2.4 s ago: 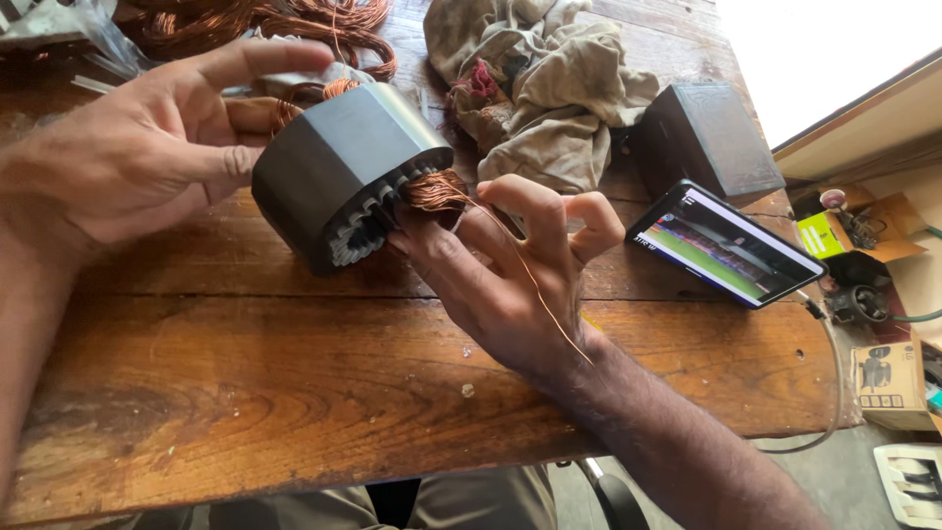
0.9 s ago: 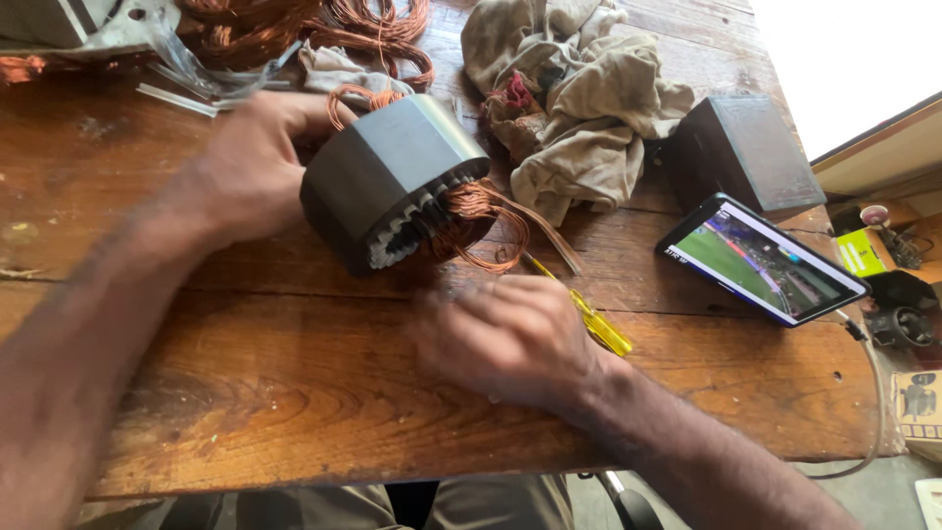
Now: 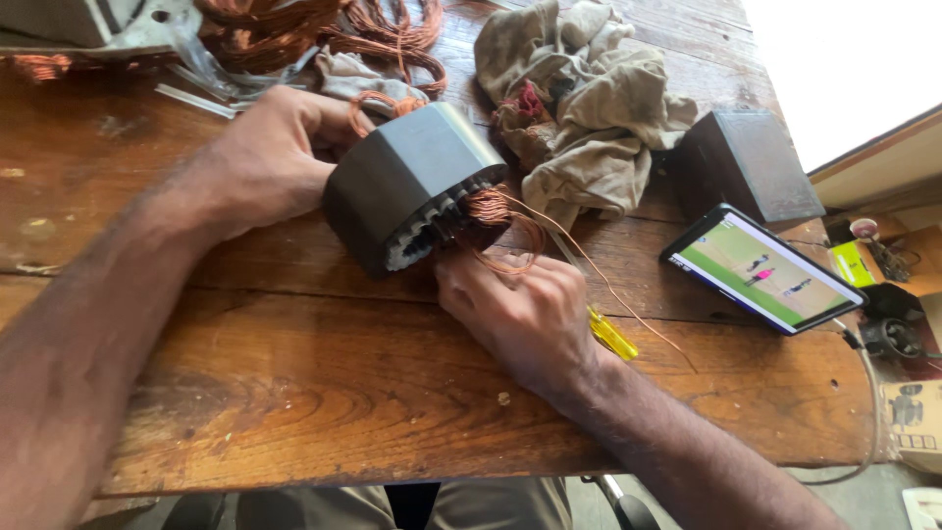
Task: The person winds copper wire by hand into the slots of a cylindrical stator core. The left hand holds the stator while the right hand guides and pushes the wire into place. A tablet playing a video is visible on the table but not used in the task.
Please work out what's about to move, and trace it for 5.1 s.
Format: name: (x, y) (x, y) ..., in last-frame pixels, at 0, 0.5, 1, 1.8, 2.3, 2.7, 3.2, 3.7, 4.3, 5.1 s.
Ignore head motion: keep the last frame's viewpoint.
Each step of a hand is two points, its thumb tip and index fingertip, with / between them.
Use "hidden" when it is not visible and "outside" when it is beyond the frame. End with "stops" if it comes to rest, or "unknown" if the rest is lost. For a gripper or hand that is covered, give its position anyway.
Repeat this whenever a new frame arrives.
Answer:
left hand: (388, 190)/(387, 170) (392, 192)/(382, 167) (389, 195)/(379, 166) (392, 185)/(382, 176) (389, 186)/(392, 163) (380, 204)/(397, 164) (363, 184)/(367, 161) (364, 200)/(376, 161) (361, 192)/(367, 169) (373, 206)/(384, 154)
right hand: (445, 280)/(448, 258) (432, 290)/(450, 265) (435, 278)/(448, 254) (401, 465)/(418, 421) (342, 505)/(363, 485) (424, 317)/(454, 321) (438, 285)/(447, 258) (440, 278)/(447, 257) (429, 279)/(447, 262) (442, 281)/(458, 250)

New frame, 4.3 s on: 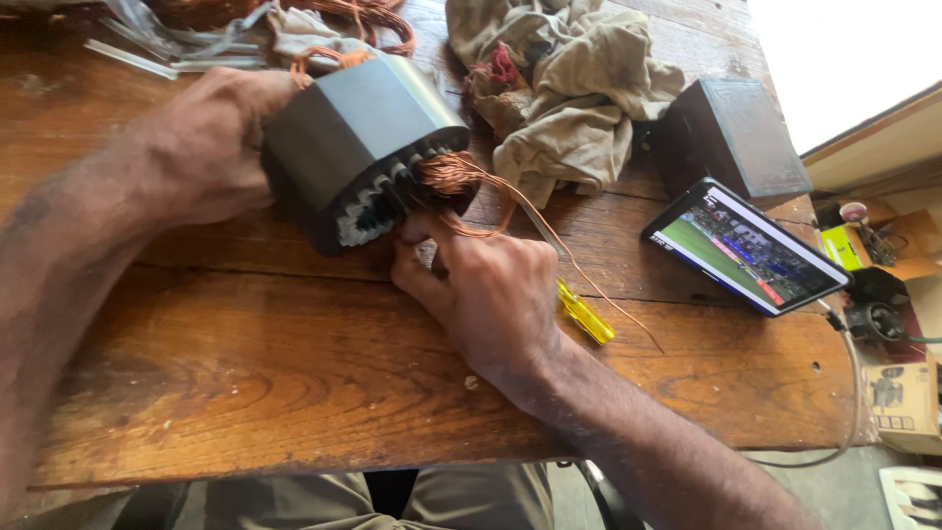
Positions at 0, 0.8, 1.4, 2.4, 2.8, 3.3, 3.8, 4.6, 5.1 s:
copper wire winding coil: (452, 180) (468, 178) (470, 174) (449, 176) (449, 177) (456, 173) (457, 182) (452, 180) (448, 183)
left hand: (324, 164)/(331, 140) (336, 179)/(350, 124) (346, 184)/(360, 128) (331, 181)/(333, 152) (332, 171)/(329, 150) (333, 169)/(346, 142) (336, 176)/(342, 138) (360, 148)/(356, 131) (355, 158)/(337, 131)
right hand: (395, 257)/(415, 239) (411, 260)/(428, 226) (412, 251)/(428, 221) (405, 252)/(422, 230) (403, 253)/(420, 233) (404, 250)/(416, 213) (401, 248)/(421, 223) (400, 254)/(415, 223) (399, 257)/(419, 235)

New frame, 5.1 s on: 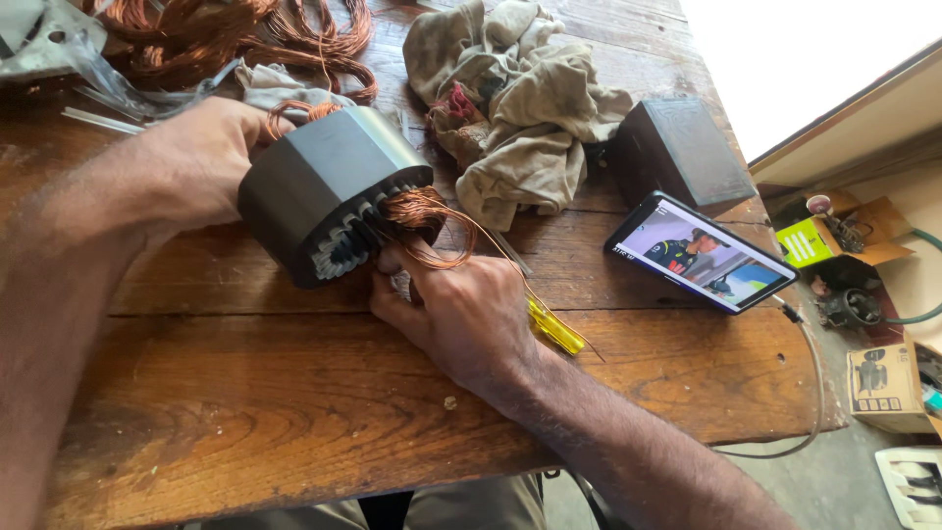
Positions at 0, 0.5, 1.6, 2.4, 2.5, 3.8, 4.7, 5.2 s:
left hand: (327, 197)/(309, 172) (319, 197)/(310, 182) (328, 200)/(308, 217) (325, 188)/(319, 179) (320, 200)/(323, 179) (321, 199)/(330, 217) (330, 180)/(319, 218) (322, 195)/(326, 183)
right hand: (375, 288)/(393, 265) (376, 287)/(392, 263) (370, 283)/(384, 256) (375, 286)/(390, 258) (375, 283)/(390, 258) (368, 273)/(366, 228) (364, 275)/(388, 255) (373, 264)/(398, 250)

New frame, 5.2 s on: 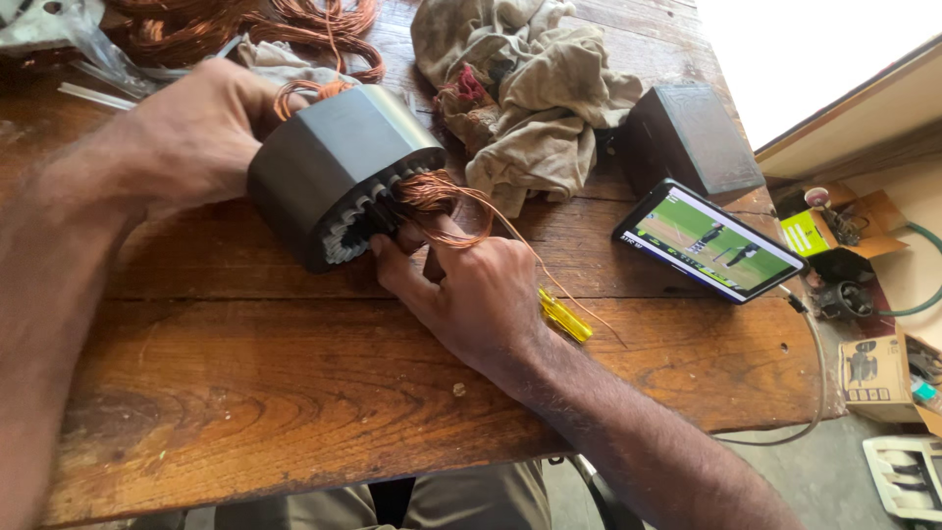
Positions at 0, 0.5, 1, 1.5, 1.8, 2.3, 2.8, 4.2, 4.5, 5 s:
left hand: (328, 178)/(332, 166) (314, 132)/(311, 103) (274, 82)/(301, 69) (295, 125)/(334, 81) (300, 108)/(344, 82) (308, 94)/(343, 51) (327, 107)/(339, 44) (331, 106)/(333, 55) (301, 157)/(335, 108) (325, 98)/(329, 100)
right hand: (381, 249)/(405, 236) (397, 264)/(415, 260) (413, 267)/(431, 263) (397, 247)/(429, 221) (401, 244)/(424, 226) (401, 256)/(450, 240) (399, 255)/(414, 240) (388, 240)/(424, 247) (401, 245)/(441, 244) (417, 230)/(453, 227)

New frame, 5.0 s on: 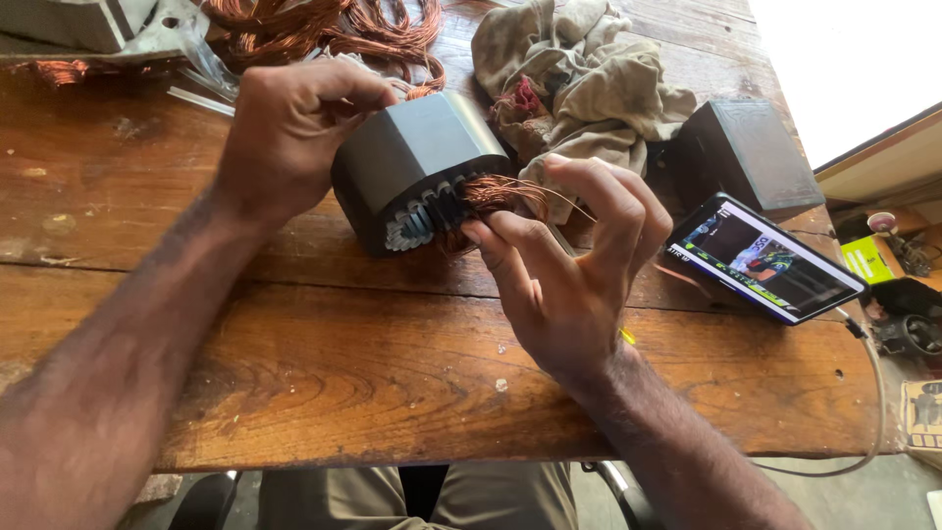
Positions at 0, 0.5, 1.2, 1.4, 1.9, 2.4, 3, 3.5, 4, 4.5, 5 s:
left hand: (393, 104)/(395, 106) (386, 151)/(378, 125) (395, 182)/(390, 169) (389, 184)/(399, 158) (401, 174)/(400, 151) (399, 180)/(404, 151) (399, 184)/(396, 165) (400, 183)/(415, 190) (396, 182)/(380, 179) (405, 176)/(392, 157) (409, 158)/(397, 86)
right hand: (470, 230)/(504, 229) (536, 256)/(566, 235) (442, 276)/(455, 266) (443, 269)/(463, 254) (439, 269)/(453, 250) (448, 264)/(463, 239) (455, 249)/(467, 223) (448, 251)/(454, 215) (443, 239)/(454, 211) (440, 255)/(467, 242) (439, 261)/(468, 251)

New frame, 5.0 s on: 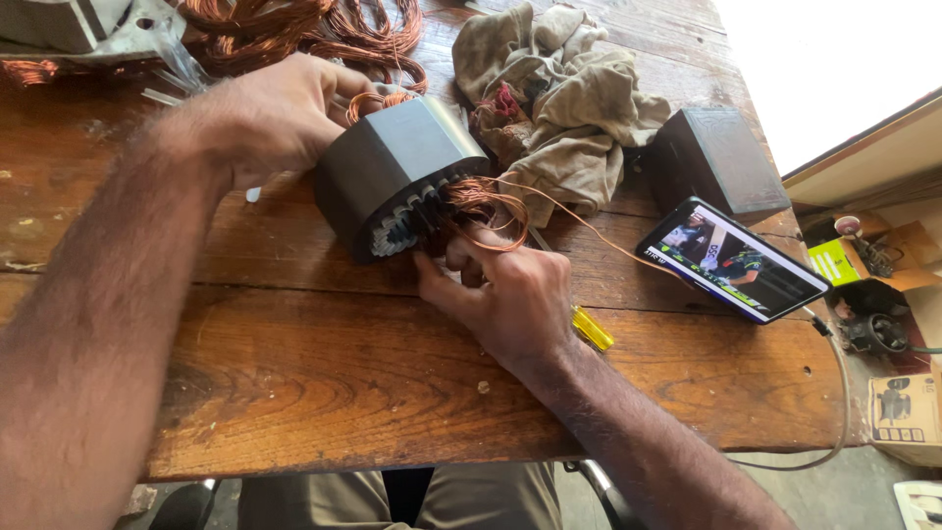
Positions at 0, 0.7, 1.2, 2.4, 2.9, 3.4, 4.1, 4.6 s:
left hand: (391, 162)/(379, 91) (371, 115)/(382, 88) (380, 188)/(380, 144) (394, 158)/(374, 173) (381, 185)/(387, 184) (383, 177)/(387, 179) (366, 152)/(390, 120) (357, 130)/(366, 107)
right hand: (422, 264)/(450, 255) (459, 252)/(474, 257) (412, 320)/(436, 325) (430, 255)/(436, 221) (433, 252)/(430, 203) (440, 253)/(432, 205) (422, 251)/(438, 256) (438, 262)/(459, 269)

